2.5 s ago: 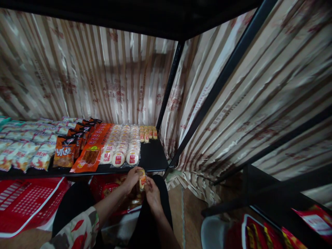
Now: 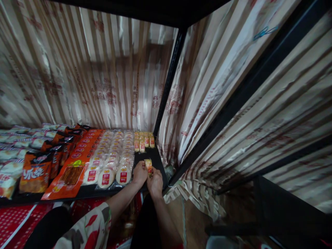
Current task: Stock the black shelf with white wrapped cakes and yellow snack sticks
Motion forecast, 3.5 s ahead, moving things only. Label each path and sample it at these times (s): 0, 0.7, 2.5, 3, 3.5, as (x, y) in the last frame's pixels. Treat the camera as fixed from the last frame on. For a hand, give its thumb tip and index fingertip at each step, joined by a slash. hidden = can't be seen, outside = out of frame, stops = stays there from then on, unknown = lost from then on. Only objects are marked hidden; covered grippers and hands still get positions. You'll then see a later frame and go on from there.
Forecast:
yellow snack stick pack: (149, 167) (150, 155) (148, 144) stops
left hand: (144, 168)/(147, 164) (148, 161)/(150, 160) (147, 153)/(146, 149) (147, 153)/(149, 150) (148, 153)/(149, 152)
right hand: (150, 173)/(150, 169) (152, 163)/(152, 159) (150, 150)/(149, 146) (150, 152)/(148, 147) (150, 153)/(148, 148)

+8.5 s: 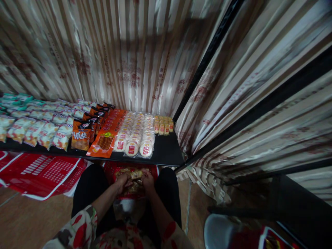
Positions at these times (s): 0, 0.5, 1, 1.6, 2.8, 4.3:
yellow snack stick pack: (136, 175) (139, 174) (144, 173) (149, 174) (164, 170) (170, 157)
right hand: (140, 173)/(141, 171) (144, 173)/(146, 169) (150, 172)/(149, 169) (156, 170)/(154, 168) (170, 164)/(167, 172) (170, 158)/(169, 158)

